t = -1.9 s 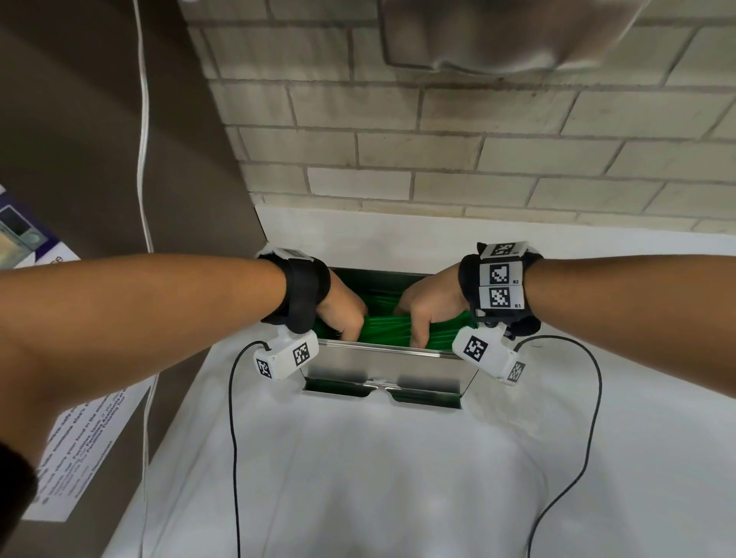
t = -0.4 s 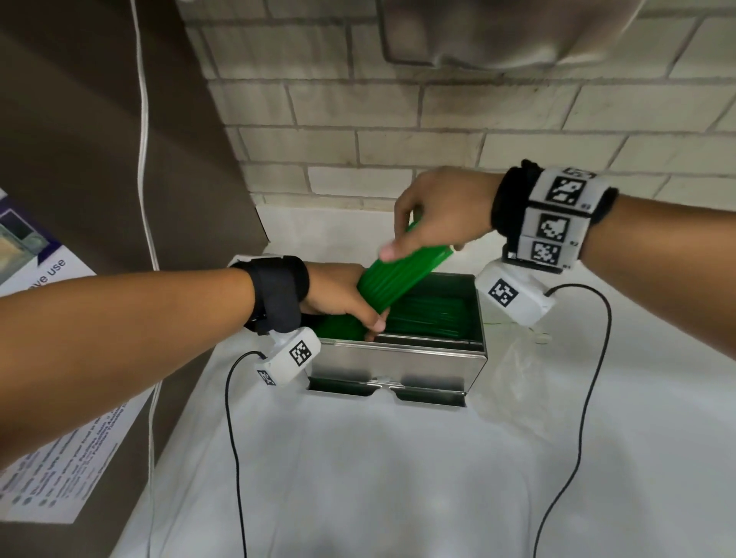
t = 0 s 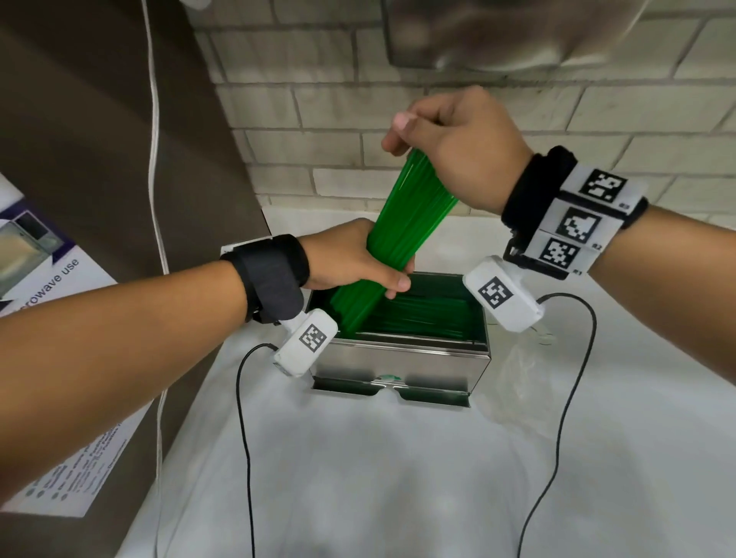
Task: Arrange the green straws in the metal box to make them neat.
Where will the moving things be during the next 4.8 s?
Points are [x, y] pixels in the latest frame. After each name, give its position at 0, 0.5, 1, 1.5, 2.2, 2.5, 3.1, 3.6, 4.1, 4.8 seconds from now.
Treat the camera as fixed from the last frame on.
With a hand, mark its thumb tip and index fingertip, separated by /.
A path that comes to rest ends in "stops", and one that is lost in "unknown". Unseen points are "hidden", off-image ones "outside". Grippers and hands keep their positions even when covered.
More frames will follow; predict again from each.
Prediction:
bundle of green straws: [394, 238] [348, 212] [364, 211] [372, 242] [403, 81] [380, 124] [363, 317] [387, 331] [377, 324] [377, 324]
single green straw: hidden hidden hidden hidden hidden hidden hidden hidden [369, 300] [375, 326]
left hand: [404, 287]/[405, 276] [389, 234]/[379, 223] [391, 188]/[359, 152] [360, 155]/[383, 156] [337, 225]/[383, 271] [330, 205]/[370, 212] [340, 259]/[349, 252] [345, 332]/[362, 313] [344, 320]/[347, 331] [330, 308]/[345, 312]
right hand: [397, 114]/[386, 146] [409, 171]/[406, 140] [357, 278]/[365, 269] [358, 293]/[365, 283] [322, 169]/[339, 156] [322, 218]/[330, 210] [420, 335]/[422, 334] [436, 337]/[417, 317] [410, 337]/[400, 327] [411, 331]/[397, 331]

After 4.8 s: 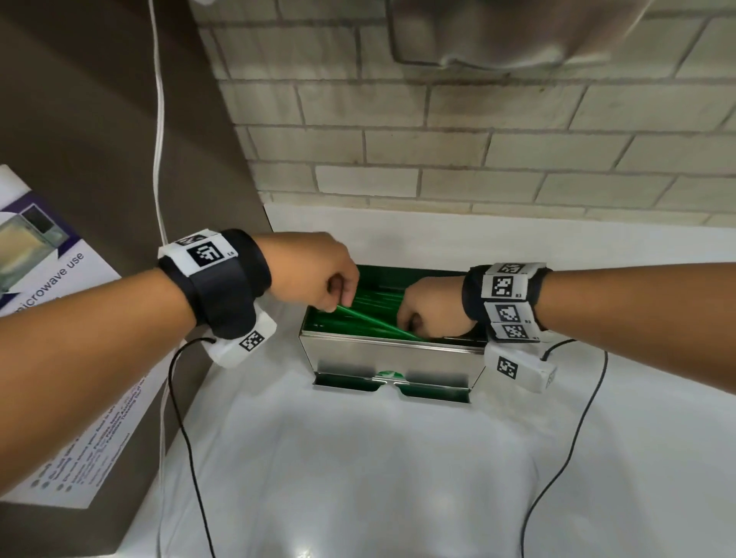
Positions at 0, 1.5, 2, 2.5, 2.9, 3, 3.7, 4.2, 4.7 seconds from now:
bundle of green straws: [374, 319] [392, 321] [385, 323] [393, 322] [373, 320] [373, 320] [391, 316] stops
left hand: [332, 304]/[347, 308] [361, 328]/[365, 307] [361, 333]/[364, 313] [353, 324]/[356, 324] [340, 288]/[356, 281] [348, 302]/[364, 290] [358, 319]/[345, 322] [363, 315]/[362, 312] [359, 317]/[347, 319]
right hand: [412, 327]/[399, 328] [435, 335]/[414, 313] [425, 334]/[396, 326] [425, 339]/[392, 312] [425, 331]/[411, 316] [421, 333]/[411, 317] [414, 322]/[421, 317] [417, 330]/[423, 325] [425, 319]/[435, 317]

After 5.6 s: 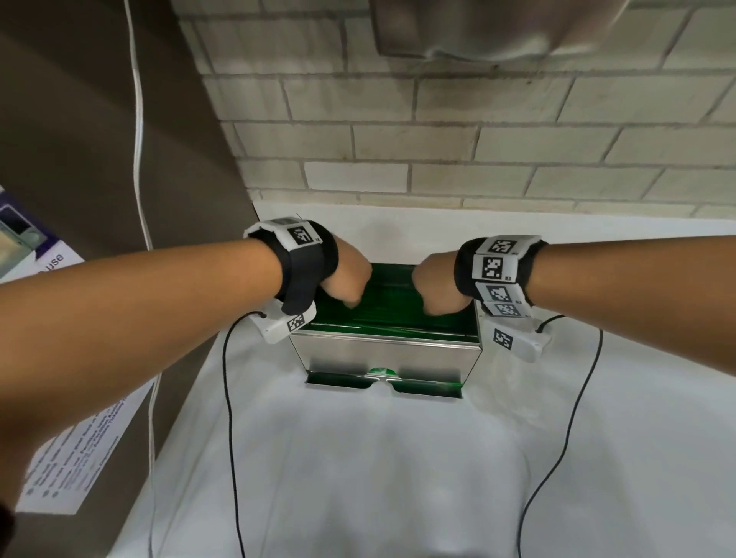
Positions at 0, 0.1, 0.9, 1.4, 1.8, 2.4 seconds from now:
left hand: [356, 297]/[339, 293] [354, 310]/[339, 305] [354, 320]/[342, 324] [356, 321]/[359, 321] [362, 321]/[351, 327] [354, 322]/[344, 322]
right hand: [423, 300]/[450, 304] [426, 310]/[445, 312] [421, 326]/[423, 328] [413, 317]/[423, 319] stops

